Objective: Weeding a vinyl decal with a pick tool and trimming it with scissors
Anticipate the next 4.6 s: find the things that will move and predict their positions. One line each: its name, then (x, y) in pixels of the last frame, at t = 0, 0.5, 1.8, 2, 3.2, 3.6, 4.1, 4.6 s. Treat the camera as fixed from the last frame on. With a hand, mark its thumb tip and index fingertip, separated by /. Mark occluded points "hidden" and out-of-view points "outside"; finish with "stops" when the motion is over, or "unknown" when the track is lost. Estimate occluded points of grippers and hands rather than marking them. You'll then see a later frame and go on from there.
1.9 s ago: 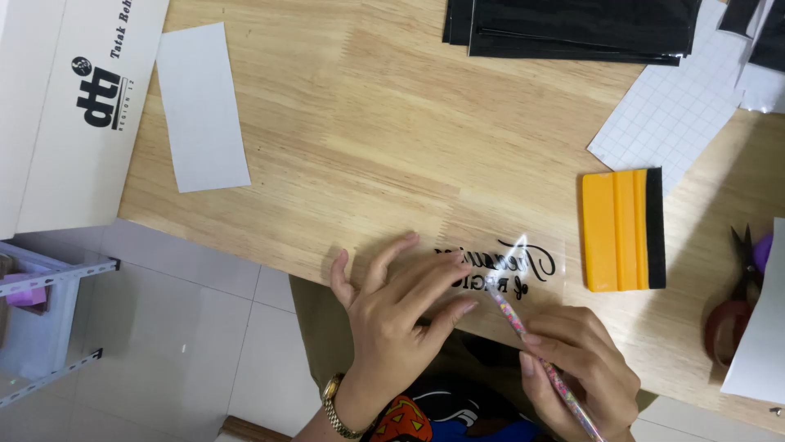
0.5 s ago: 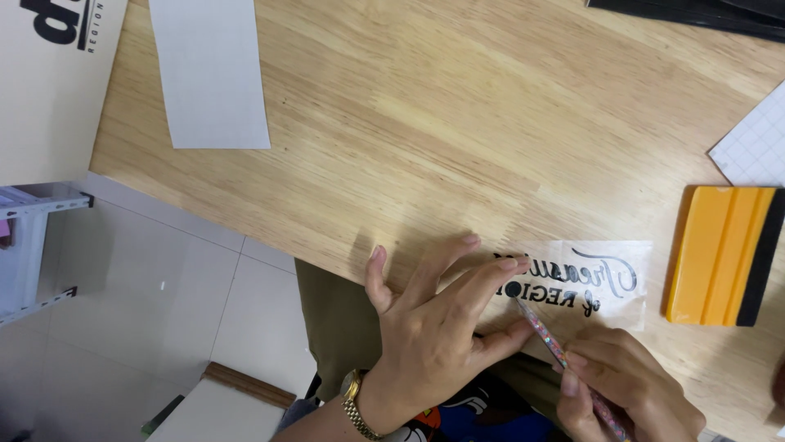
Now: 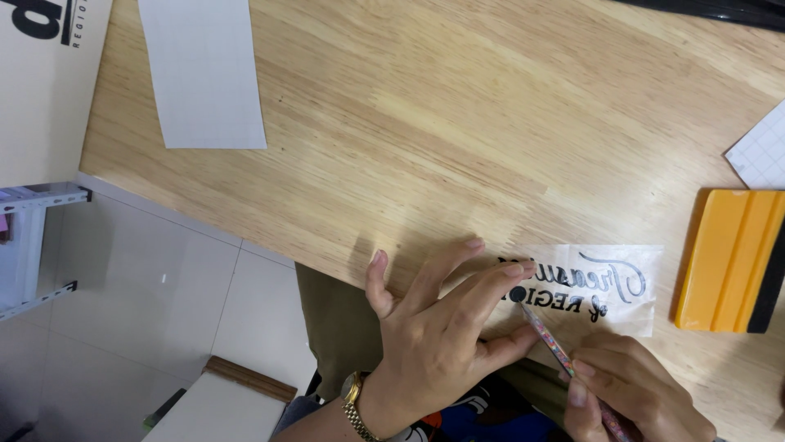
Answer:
left hand: (550, 315)/(522, 272) (549, 313)/(523, 272) (550, 313)/(519, 302) (552, 313)/(523, 298) (549, 315)/(519, 307) (548, 310)/(520, 305) (547, 309)/(518, 306) (552, 314)/(515, 312)

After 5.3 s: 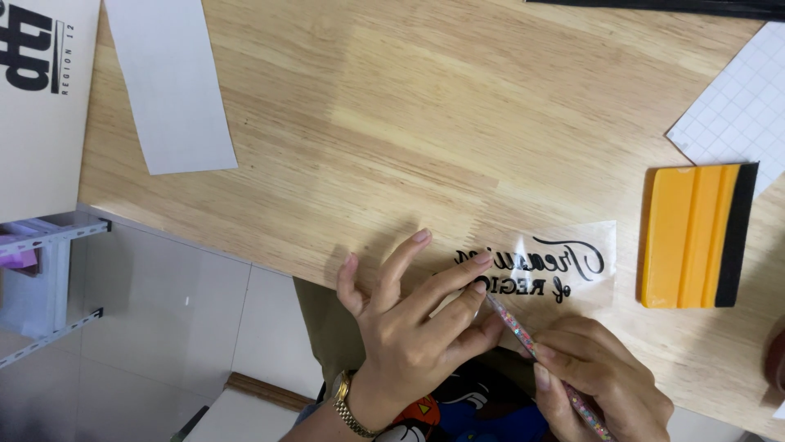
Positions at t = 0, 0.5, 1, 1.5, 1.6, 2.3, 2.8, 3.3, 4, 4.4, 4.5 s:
weeding pen with multicolored barrel: (546, 365) (552, 369) (558, 370) (558, 371) (558, 371) (556, 372) (559, 368) (629, 396) (596, 371) (591, 360) (579, 356)
clear decal sheet with black lettering: (518, 271) (517, 272) (518, 272) (519, 272) (519, 273) (518, 273) (520, 274) (512, 282) (503, 274) (495, 256) (495, 252)
left hand: (503, 298)/(477, 303) (502, 296)/(480, 297) (505, 295)/(483, 293) (503, 294)/(482, 288) (502, 294)/(482, 289) (503, 292)/(483, 292) (512, 301)/(490, 283) (499, 306)/(491, 259) (526, 303)/(487, 249) (524, 271)/(490, 226) (519, 265)/(489, 224)
right hand: (537, 363)/(537, 354) (543, 368)/(542, 360) (546, 367)/(545, 356) (550, 369)/(551, 362) (544, 368)/(547, 363) (541, 367)/(544, 359) (544, 365)/(549, 355) (612, 391)/(622, 366) (579, 365)/(591, 350) (602, 387)/(589, 363) (582, 362)/(573, 358)

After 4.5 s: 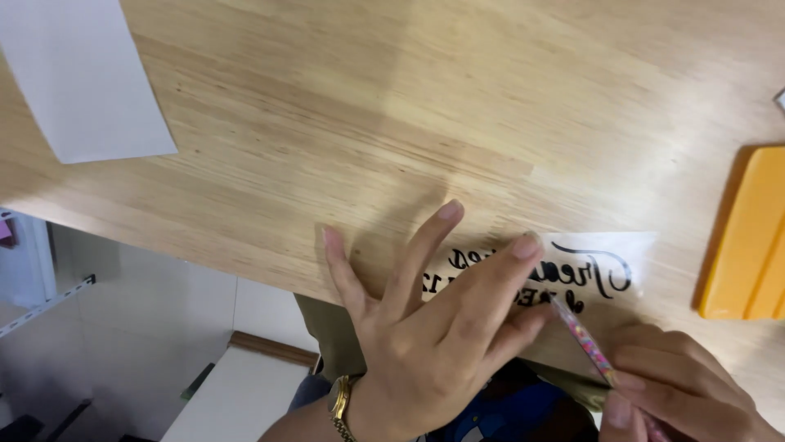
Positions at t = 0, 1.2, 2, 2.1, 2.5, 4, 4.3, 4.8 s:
weeding pen with multicolored barrel: (610, 373) (615, 377) (607, 365) (601, 360) (602, 363) hidden hidden hidden
clear decal sheet with black lettering: (527, 277) (520, 265) (522, 261) (522, 264) (517, 262) (484, 252) (476, 252) (469, 247)
left hand: (555, 286)/(526, 247) (529, 259)/(526, 280) (539, 267)/(532, 266) (542, 270)/(528, 270) (537, 278)/(531, 263) (500, 248)/(507, 251) (483, 253)/(504, 255) (555, 290)/(487, 224)
right hand: (614, 382)/(602, 373) (626, 395)/(617, 370) (618, 397)/(602, 382) (613, 390)/(598, 388) (609, 393)/(610, 376) unknown

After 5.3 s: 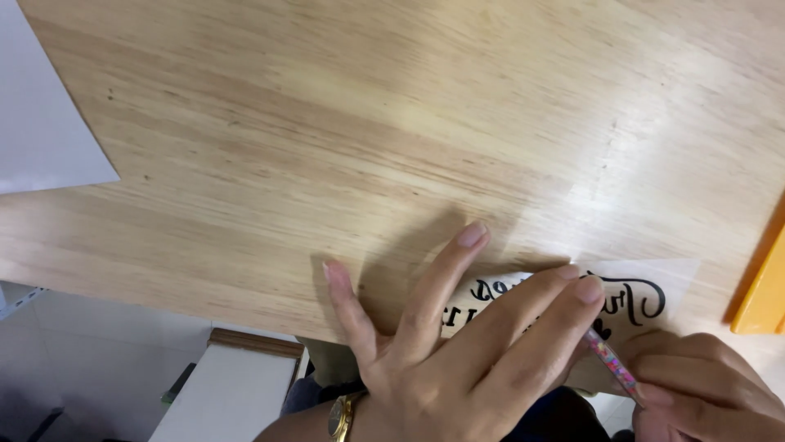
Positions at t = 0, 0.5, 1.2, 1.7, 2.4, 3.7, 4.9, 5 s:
weeding pen with multicolored barrel: (623, 374) (617, 382) (632, 386) (628, 391) (626, 393) (628, 388) (637, 391) (636, 392)
clear decal sheet with black lettering: (559, 308) (565, 310) (575, 319) (576, 321) (576, 324) (574, 315) stops
left hand: (597, 301)/(596, 286) (598, 300)/(602, 296) (622, 335)/(594, 310) (622, 341)/(586, 313) (624, 349)/(586, 312) (620, 337)/(584, 308) (623, 344)/(575, 313) (625, 345)/(576, 317)
right hand: (645, 403)/(631, 383) (627, 425)/(620, 387) (647, 416)/(642, 376) (649, 406)/(640, 383) (645, 408)/(630, 383) (644, 402)/(626, 370) (654, 408)/(645, 380) (652, 407)/(641, 382)

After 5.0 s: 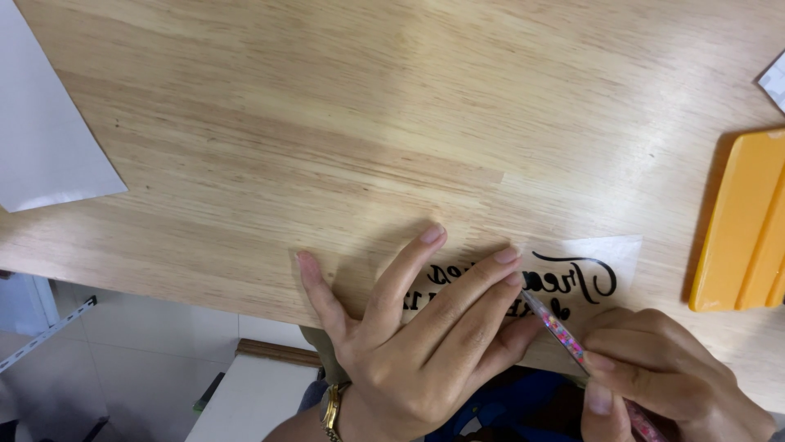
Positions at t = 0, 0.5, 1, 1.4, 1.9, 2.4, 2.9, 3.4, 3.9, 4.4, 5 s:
weeding pen with multicolored barrel: (586, 362) (594, 363) (602, 371) (602, 373) (613, 372) (721, 379) (608, 373) (606, 372) (613, 374) (622, 379) (615, 377)
left hand: (552, 310)/(515, 290) (551, 310)/(518, 287) (552, 316)/(522, 283) (554, 316)/(518, 297) (544, 321)/(522, 289) (549, 321)/(519, 270) (541, 309)/(516, 261) (549, 320)/(529, 268) (539, 311)/(538, 296) (538, 313)/(535, 296) (541, 317)/(535, 286)
right hand: (602, 376)/(590, 352) (607, 385)/(589, 345) (606, 368)/(605, 374) (600, 375)/(596, 361) (613, 372)/(606, 354) (740, 421)/(707, 394) (595, 379)/(599, 369) (600, 373)/(598, 350) (617, 387)/(599, 353) (623, 384)/(598, 351) (610, 383)/(598, 350)

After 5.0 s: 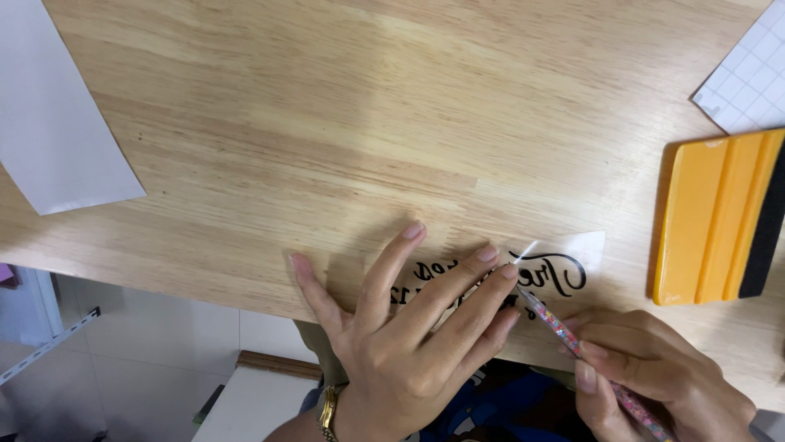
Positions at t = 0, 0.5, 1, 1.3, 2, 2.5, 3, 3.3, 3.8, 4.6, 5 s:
weeding pen with multicolored barrel: (591, 362) (593, 365) (595, 369) (610, 371) (607, 372) (612, 375) (617, 372) (626, 375) (630, 376) (633, 389) (626, 384)
right hand: (588, 369)/(575, 336) (576, 359)/(579, 347) (578, 361)/(578, 349) (592, 362)/(587, 345) (583, 361)/(588, 349) (586, 358)/(582, 345) (595, 360)/(572, 333) (601, 362)/(585, 335) (597, 358)/(580, 328) (596, 372)/(599, 359) (582, 366)/(592, 353)

